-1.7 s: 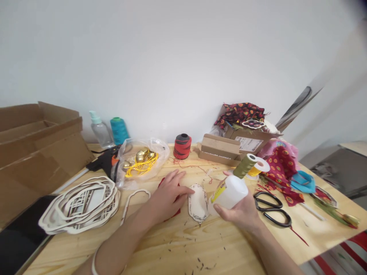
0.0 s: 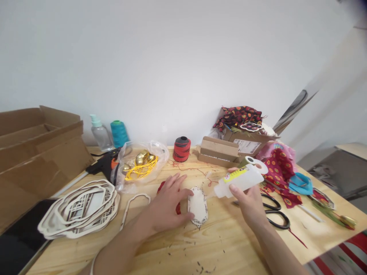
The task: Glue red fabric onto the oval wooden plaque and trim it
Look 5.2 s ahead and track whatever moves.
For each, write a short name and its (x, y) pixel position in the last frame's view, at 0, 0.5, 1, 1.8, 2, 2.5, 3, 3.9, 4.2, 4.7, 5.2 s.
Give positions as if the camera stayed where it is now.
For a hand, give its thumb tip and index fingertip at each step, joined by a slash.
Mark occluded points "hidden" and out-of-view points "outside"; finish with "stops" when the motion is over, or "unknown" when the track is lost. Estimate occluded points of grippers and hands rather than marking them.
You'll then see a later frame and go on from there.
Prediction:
white glue bottle with yellow label: (239, 181) (236, 179) (228, 187) (227, 189) (226, 190) (227, 188) (227, 182) (234, 168) (219, 190) (197, 155) (198, 154)
left hand: (192, 216)/(194, 197) (199, 221)/(199, 195) (199, 220)/(200, 200) (200, 220)/(200, 200) (200, 219)/(199, 200) (200, 221)/(199, 200) (200, 219)/(200, 200) (203, 221)/(199, 204) (210, 212)/(196, 172) (205, 156)/(203, 151) (204, 152)/(200, 151)
right hand: (229, 183)/(226, 176) (222, 182)/(225, 182) (214, 189)/(216, 179) (214, 193)/(216, 183) (214, 195)/(216, 184) (213, 193)/(216, 182) (214, 185)/(215, 177) (225, 164)/(222, 164) (233, 182)/(213, 180) (232, 168)/(226, 167) (228, 174)/(226, 171)

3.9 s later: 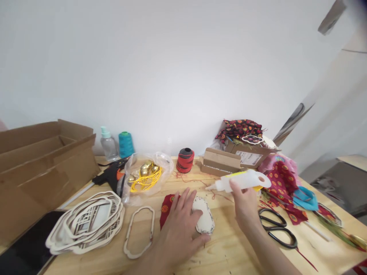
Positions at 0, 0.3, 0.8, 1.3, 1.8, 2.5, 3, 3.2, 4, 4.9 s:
white glue bottle with yellow label: (238, 182) (225, 205) (202, 168) stops
small red patterned fabric piece: (167, 210) (167, 210) (167, 210) (167, 210) (171, 220) (192, 219) (204, 235) (209, 241) (201, 218) (202, 222)
left hand: (208, 237)/(203, 218) (216, 228)/(201, 185) (210, 169)/(207, 163) (207, 164)/(203, 162) (168, 199)/(171, 198) (191, 220)/(194, 225) unknown
right hand: (229, 177)/(226, 177) (238, 197)/(218, 194) (236, 182)/(230, 180) (233, 188)/(230, 185) (224, 194)/(226, 211) (203, 243)/(210, 203) (229, 253)/(226, 261) (217, 228)/(220, 234) (208, 204)/(212, 208) (211, 215)/(202, 200)

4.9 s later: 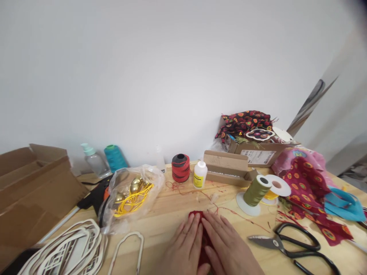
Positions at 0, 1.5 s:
left hand: (203, 255)/(209, 222) (164, 238)/(167, 208)
right hand: (213, 241)/(199, 221) (168, 245)/(172, 206)

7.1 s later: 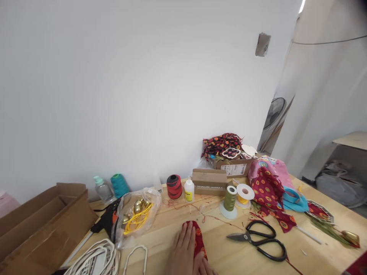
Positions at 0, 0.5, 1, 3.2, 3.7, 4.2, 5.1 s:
small red patterned fabric piece: (198, 241) (198, 241) (198, 241) (187, 245) (178, 232) (173, 243) (187, 227)

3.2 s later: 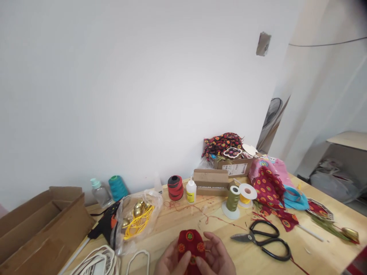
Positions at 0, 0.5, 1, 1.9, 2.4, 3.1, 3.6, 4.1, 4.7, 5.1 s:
oval wooden plaque: hidden hidden hidden (191, 225) (188, 231) (190, 231) (188, 233) (189, 232) (190, 237) (186, 238)
small red patterned fabric piece: (192, 248) (183, 236) (178, 248) (192, 230) (189, 237) (189, 231) (187, 232) (188, 231) (188, 232) (185, 235)
left hand: (189, 246)/(188, 239) (181, 224)/(184, 218) (180, 225)/(183, 225) (175, 222)/(188, 216) (192, 242)/(191, 230) (182, 232)/(184, 231) (183, 234)/(186, 234) (183, 234)/(185, 234) (189, 240)/(193, 238) (187, 236)/(191, 230)
right hand: (198, 249)/(197, 233) (195, 215)/(192, 219) (195, 217)/(189, 227) (200, 217)/(201, 216) (193, 228)/(198, 230) (202, 217)/(200, 225) (201, 220)/(198, 229) (201, 225)/(196, 228) (197, 230)/(195, 229) (193, 234)/(190, 232)

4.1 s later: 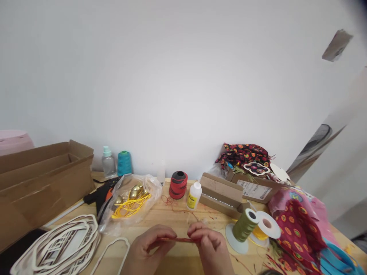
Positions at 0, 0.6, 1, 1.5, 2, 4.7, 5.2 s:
oval wooden plaque: (180, 241) (180, 248) (175, 247) (183, 239) (181, 233) (179, 259) (186, 269)
small red patterned fabric piece: (180, 239) (180, 241) (175, 243) (168, 234) (180, 233) (182, 258) (187, 266)
large black scissors: outside outside outside outside outside (224, 265) (216, 250)
left hand: (172, 240)/(175, 241) (177, 251)/(182, 251) (177, 246)/(184, 240) (182, 247)/(187, 239) (173, 234)/(182, 229) (183, 247)/(184, 236) unknown
right hand: (198, 240)/(191, 241) (191, 244)/(189, 240) (184, 246)/(182, 242) (194, 233)/(192, 228) (187, 234)/(185, 227) (218, 270)/(210, 241) (212, 252)/(202, 242)

